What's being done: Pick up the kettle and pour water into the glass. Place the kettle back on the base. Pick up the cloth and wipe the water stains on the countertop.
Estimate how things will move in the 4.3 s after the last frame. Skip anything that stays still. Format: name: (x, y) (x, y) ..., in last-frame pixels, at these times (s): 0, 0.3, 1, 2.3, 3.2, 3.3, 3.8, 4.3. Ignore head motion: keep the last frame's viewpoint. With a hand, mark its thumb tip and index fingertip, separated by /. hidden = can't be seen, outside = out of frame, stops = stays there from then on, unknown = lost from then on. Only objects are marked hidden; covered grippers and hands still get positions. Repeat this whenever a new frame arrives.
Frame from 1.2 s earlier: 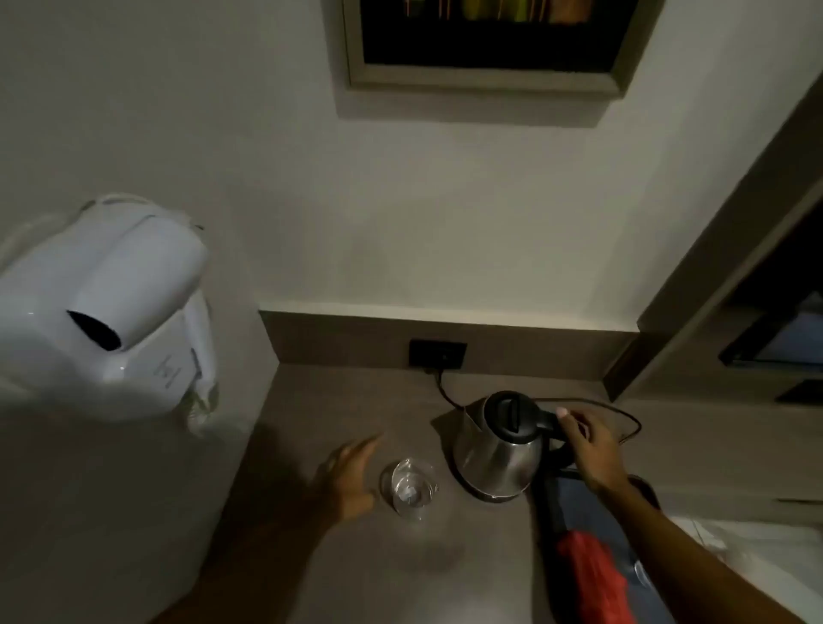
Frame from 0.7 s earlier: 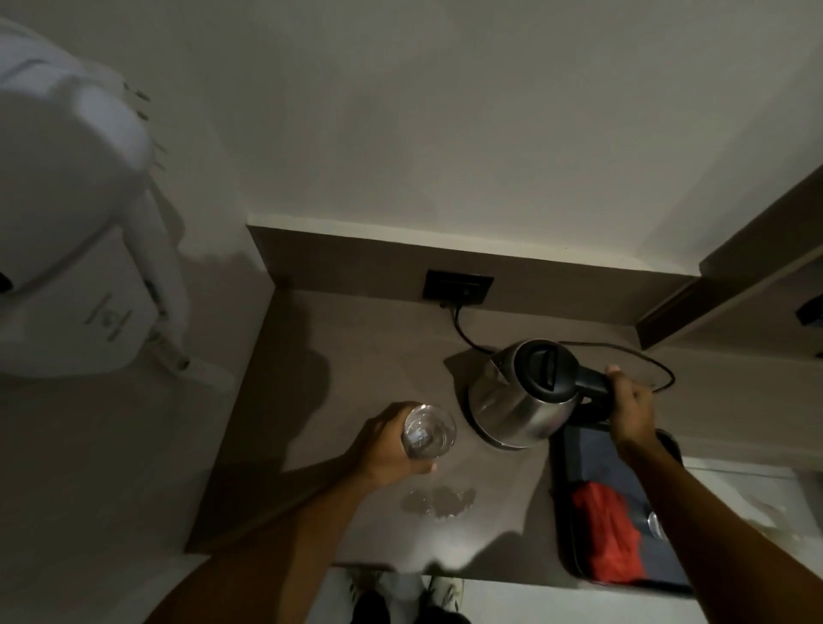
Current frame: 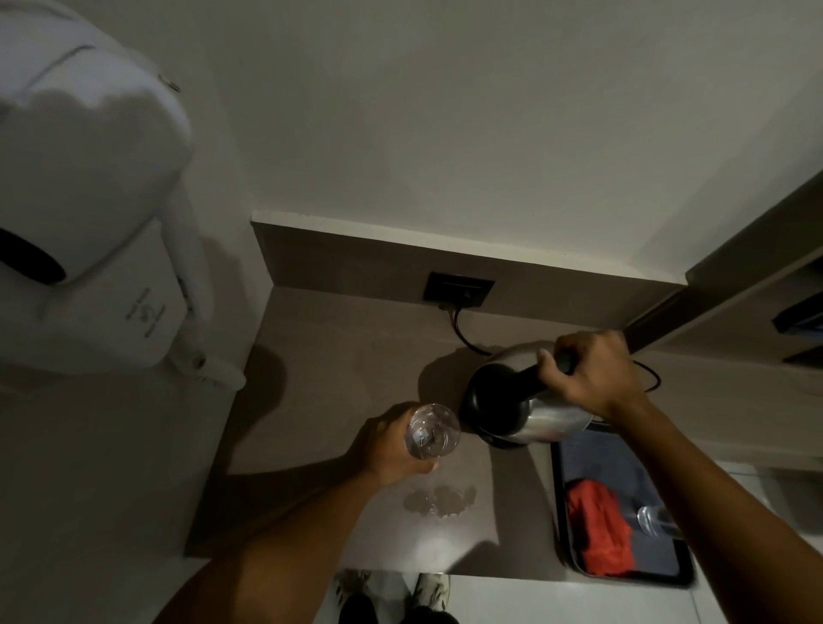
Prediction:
stainless steel electric kettle: (530, 396) (531, 398) (548, 393) (554, 394) (522, 400) (524, 395) stops
red cloth: (601, 528) (601, 528) (601, 528) (601, 528) (601, 528) (601, 528) (601, 528) (589, 506)
right hand: (542, 350)/(565, 376) (535, 359)/(568, 382) (547, 341)/(588, 367) (538, 334)/(586, 356) (598, 360)/(585, 386) (604, 362)/(590, 388) (618, 365)/(594, 382) (572, 514)/(593, 489)

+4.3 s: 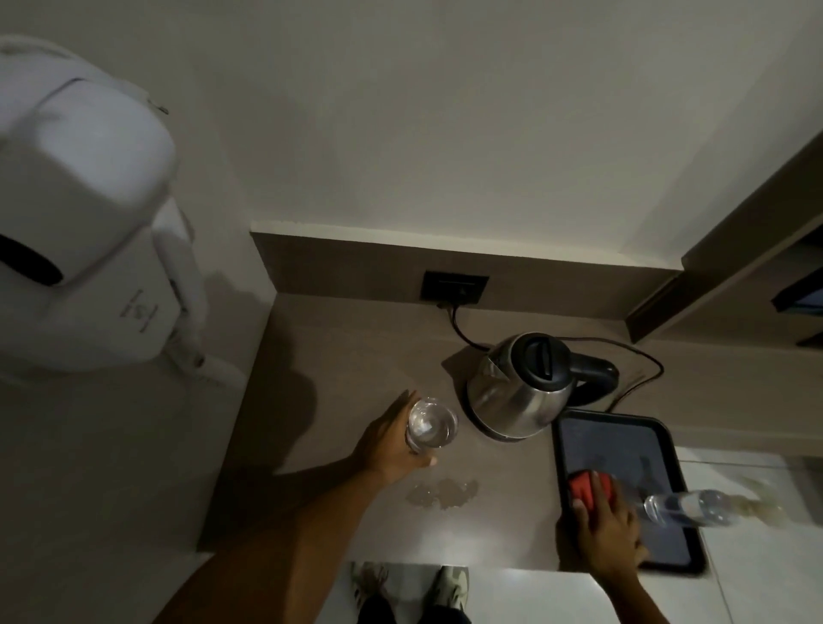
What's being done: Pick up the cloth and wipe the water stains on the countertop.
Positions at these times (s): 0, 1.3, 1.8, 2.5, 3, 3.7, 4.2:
red cloth: (593, 494) (478, 470) (497, 467) (448, 480) (470, 464) (449, 513) (593, 491)
left hand: (440, 463)/(421, 396) (352, 479)/(355, 439) (347, 476)/(352, 437) (349, 472)/(353, 439) (355, 477)/(353, 439) stops
right hand: (576, 503)/(598, 477) (456, 501)/(481, 466) (486, 505)/(506, 464) (425, 519)/(449, 473) (473, 499)/(476, 450) (450, 516)/(437, 501) (579, 502)/(607, 475)

